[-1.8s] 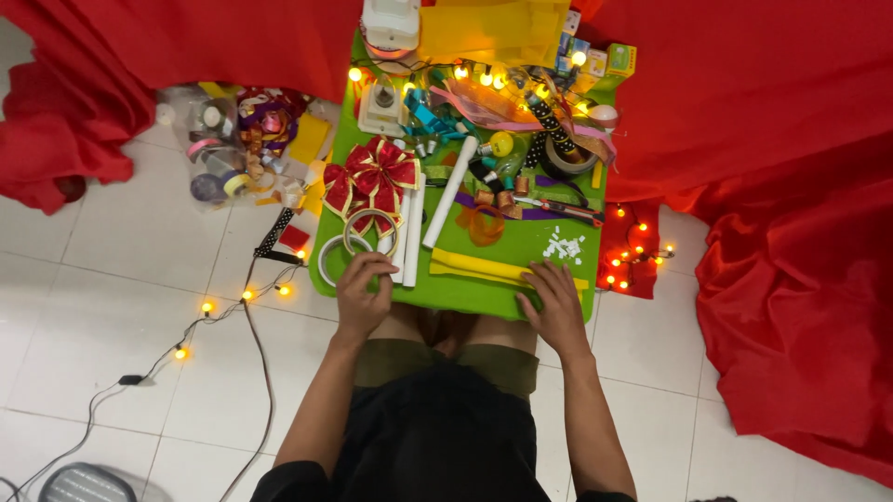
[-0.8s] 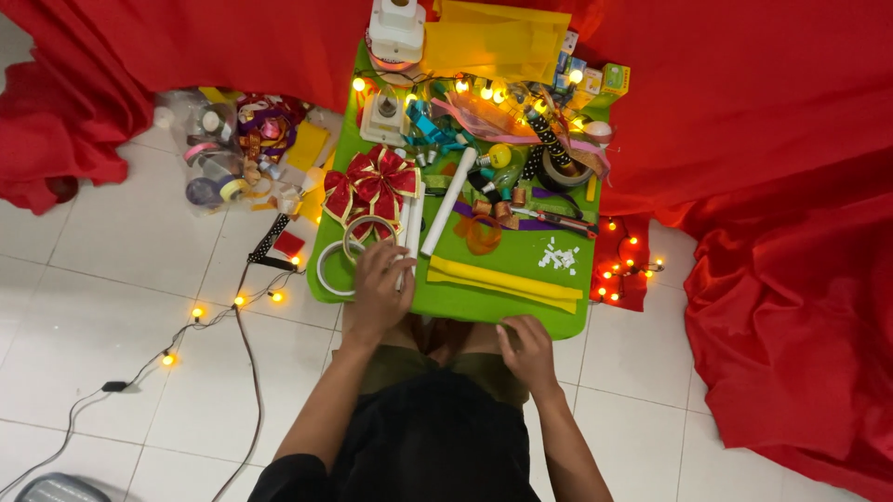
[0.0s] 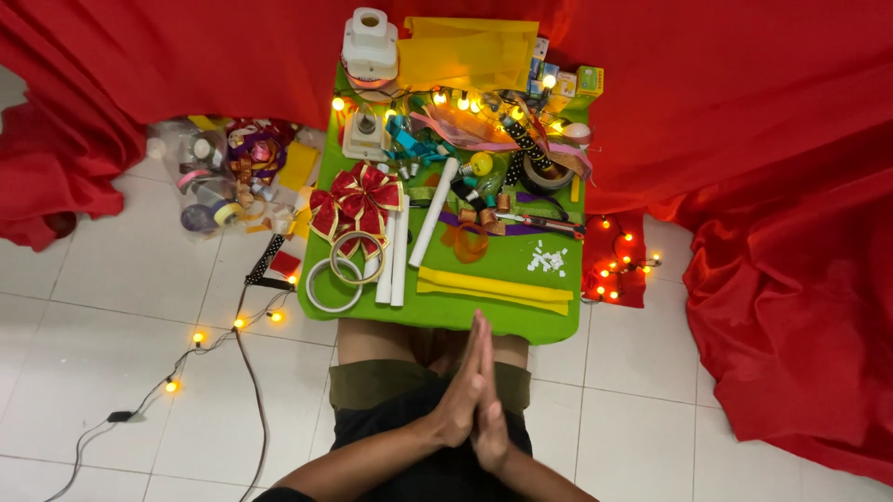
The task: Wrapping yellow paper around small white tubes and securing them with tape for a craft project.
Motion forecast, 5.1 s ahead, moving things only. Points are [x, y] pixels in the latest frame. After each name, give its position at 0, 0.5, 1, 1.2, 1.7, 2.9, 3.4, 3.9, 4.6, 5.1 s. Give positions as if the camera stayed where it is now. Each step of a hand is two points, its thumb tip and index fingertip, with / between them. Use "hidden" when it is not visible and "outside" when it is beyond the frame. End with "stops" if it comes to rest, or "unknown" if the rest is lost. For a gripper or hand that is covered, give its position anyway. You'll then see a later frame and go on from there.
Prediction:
white tape roll: [333, 284] [333, 284] [333, 284] [333, 284] [333, 284] [333, 284] [329, 278] [328, 283] [468, 342] [459, 337]
clear tape roll with brown core: [357, 258] [357, 258] [357, 258] [357, 258] [357, 258] [359, 239] [361, 221] stops
left hand: [475, 369]/[476, 313] [483, 413]/[494, 334] [426, 350]/[427, 292] [394, 332]/[409, 277] [420, 395]/[491, 357] [368, 268]/[365, 266] [374, 273]/[357, 259] [350, 299]/[340, 297] [436, 346]/[451, 340] [438, 349]/[444, 330]
right hand: [492, 399]/[489, 334] [502, 392]/[492, 319] [444, 438]/[435, 363] [454, 438]/[415, 365] [521, 340]/[494, 286] [509, 328]/[504, 322] [505, 329]/[499, 323] [491, 329]/[486, 324] [487, 351]/[489, 326] [470, 353]/[483, 319]

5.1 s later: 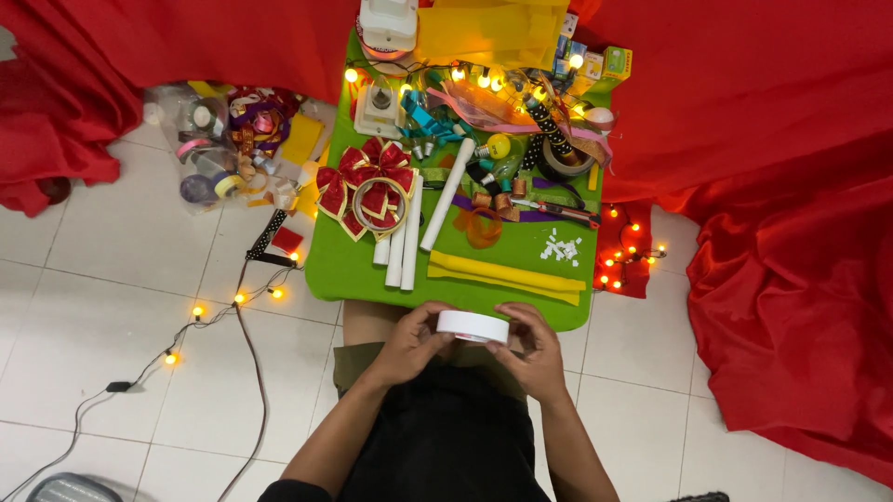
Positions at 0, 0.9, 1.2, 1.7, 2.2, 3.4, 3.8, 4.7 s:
white tape roll: [473, 326] [470, 319] [471, 321] [453, 301] [466, 351] [477, 321] [481, 324] [464, 330]
left hand: [450, 338]/[457, 319] [457, 334]/[455, 291] [465, 333]/[462, 298] [473, 335]/[470, 317] [445, 371]/[465, 370] [462, 337]/[473, 326] [460, 338]/[475, 323] [454, 365]/[462, 344]
right hand: [483, 343]/[497, 309] [481, 335]/[483, 306] [480, 336]/[481, 309] [463, 348]/[473, 312] [477, 369]/[473, 329] [482, 341]/[489, 316] [486, 340]/[493, 315] [572, 224]/[563, 202]

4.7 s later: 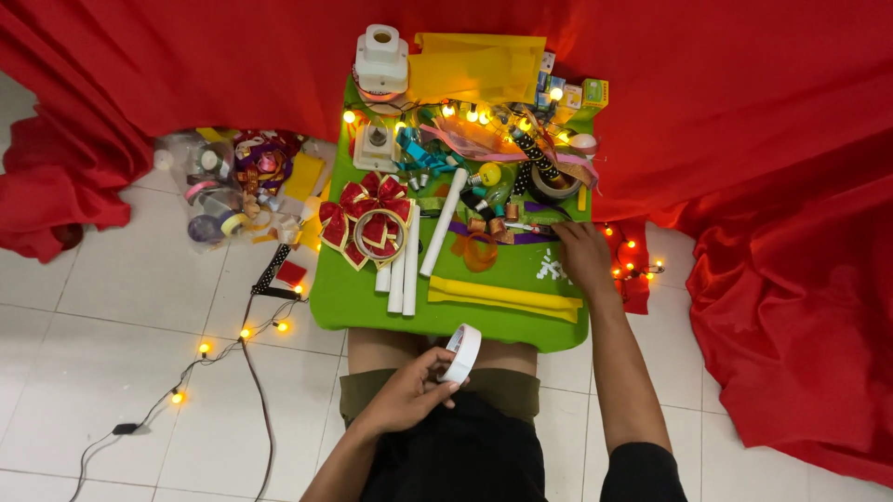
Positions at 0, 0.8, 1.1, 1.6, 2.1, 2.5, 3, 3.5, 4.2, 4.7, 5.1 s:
white tape roll: [460, 354] [453, 334] [446, 317] [438, 308] [429, 309] [431, 313] [434, 316] [433, 316] [435, 315] [426, 309] [427, 309]
black and red scissors: [547, 230] [557, 246] [538, 309] [506, 345] [493, 363] [486, 359] [480, 358] [475, 357] [464, 351] stops
left hand: [453, 388]/[461, 367] [443, 354]/[454, 338] [427, 322]/[446, 320] [438, 325]/[441, 321] [433, 342]/[430, 320] [439, 350]/[436, 328] [442, 354]/[440, 334] [442, 354]/[439, 332] [446, 350]/[438, 343] [435, 339]/[429, 333] [438, 342]/[429, 335]
right hand: [565, 245]/[555, 223] [584, 268]/[582, 242] [534, 343]/[543, 307] [514, 367]/[514, 340] [510, 380]/[508, 357] [508, 376]/[504, 357] [502, 374]/[496, 354] [500, 374]/[493, 353] [488, 355]/[478, 351] stops

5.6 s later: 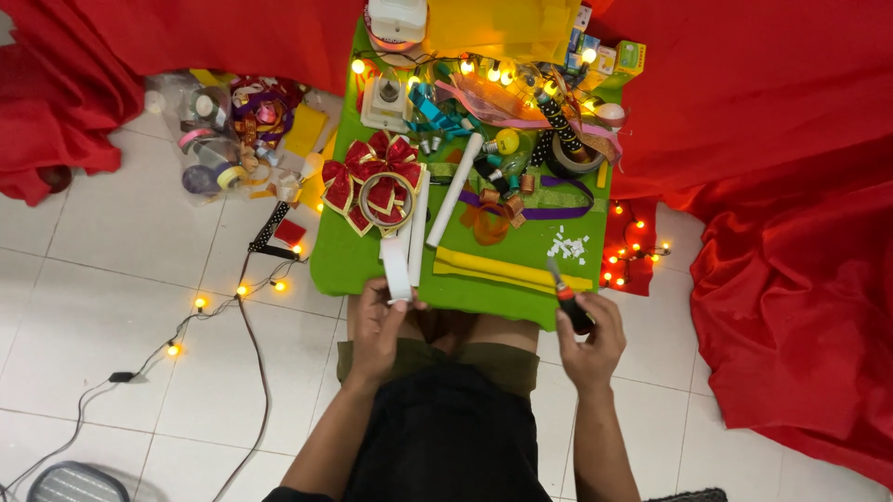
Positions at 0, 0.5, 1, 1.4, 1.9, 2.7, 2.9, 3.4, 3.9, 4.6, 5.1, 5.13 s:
white tape roll: [396, 269] [339, 263] [341, 269] stops
black and red scissors: [567, 297] [588, 272] [587, 270] [579, 273] [578, 274] [571, 210] [574, 212] [578, 219] stops
small piece of white tape: hidden hidden hidden [378, 304] [405, 309] [399, 303] [412, 303] [480, 329] [483, 331] [521, 331] hidden hidden
left hand: [402, 301]/[400, 290] [372, 299]/[357, 276] [376, 303]/[363, 271] [381, 307]/[380, 278] [409, 313]/[414, 298] [404, 306]/[407, 296] [419, 308]/[418, 300] [479, 332]/[474, 323] [482, 335]/[480, 331] [485, 334]/[490, 313] [494, 318]/[507, 295] [494, 318]/[506, 295]
right hand: [560, 309]/[576, 299] [586, 294]/[596, 276] [586, 291]/[593, 274] [582, 293]/[585, 277] [584, 294]/[584, 278] [581, 226]/[581, 209] [584, 225]/[586, 209] [490, 342]/[489, 332] [488, 338]/[488, 332] [518, 332]/[517, 330] [545, 306]/[547, 299] [542, 305]/[544, 298]

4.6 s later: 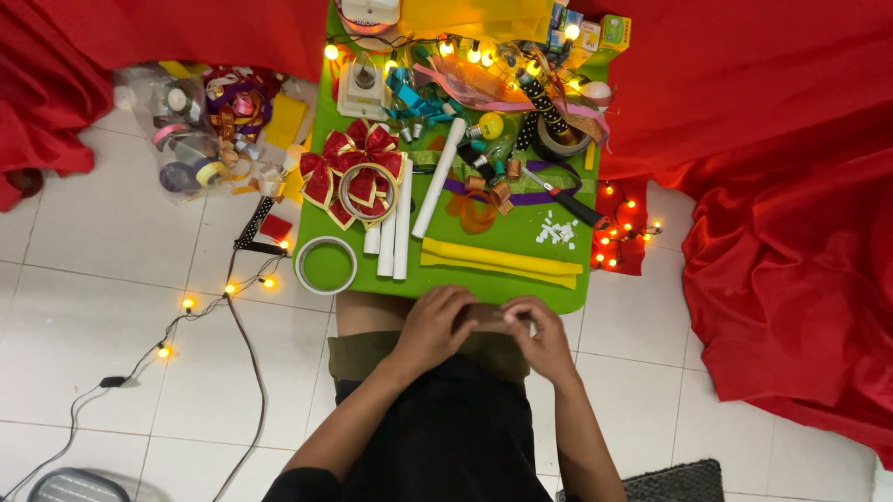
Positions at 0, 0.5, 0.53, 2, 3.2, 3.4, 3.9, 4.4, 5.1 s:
small piece of white tape: [509, 318] hidden hidden [500, 278] stops
left hand: [473, 322]/[477, 301] [484, 304]/[495, 280] [483, 304]/[495, 281] [476, 303]/[494, 276] [478, 304]/[495, 278] [478, 304]/[495, 278] [482, 300]/[498, 277] [480, 300]/[499, 274] [481, 306]/[489, 276]
right hand: [506, 319]/[505, 316] [535, 290]/[536, 283] [531, 289]/[533, 282] [505, 280]/[512, 281] [510, 290]/[511, 282] [500, 296]/[502, 283] [488, 301]/[495, 277] [497, 299]/[509, 275] [505, 300]/[508, 276]

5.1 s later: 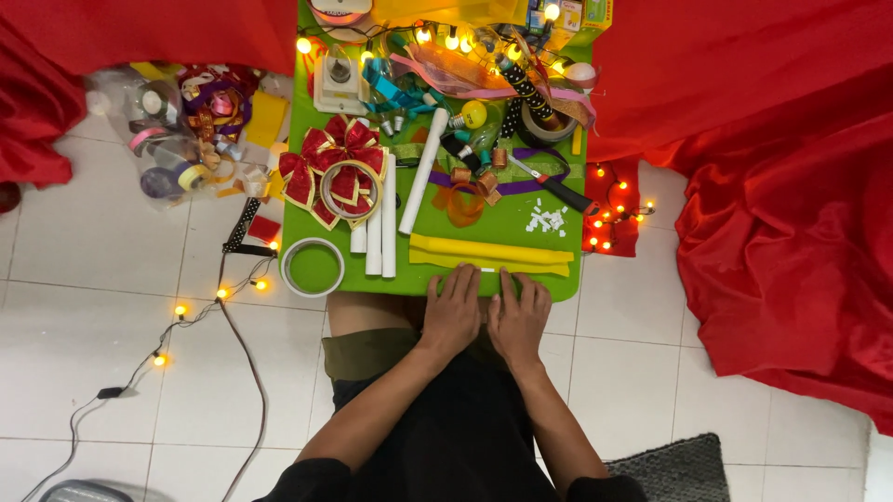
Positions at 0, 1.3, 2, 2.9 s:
left hand: [473, 301]/[480, 270] [474, 266]/[478, 271] stops
right hand: [497, 294]/[499, 269] [487, 269]/[490, 270] stops

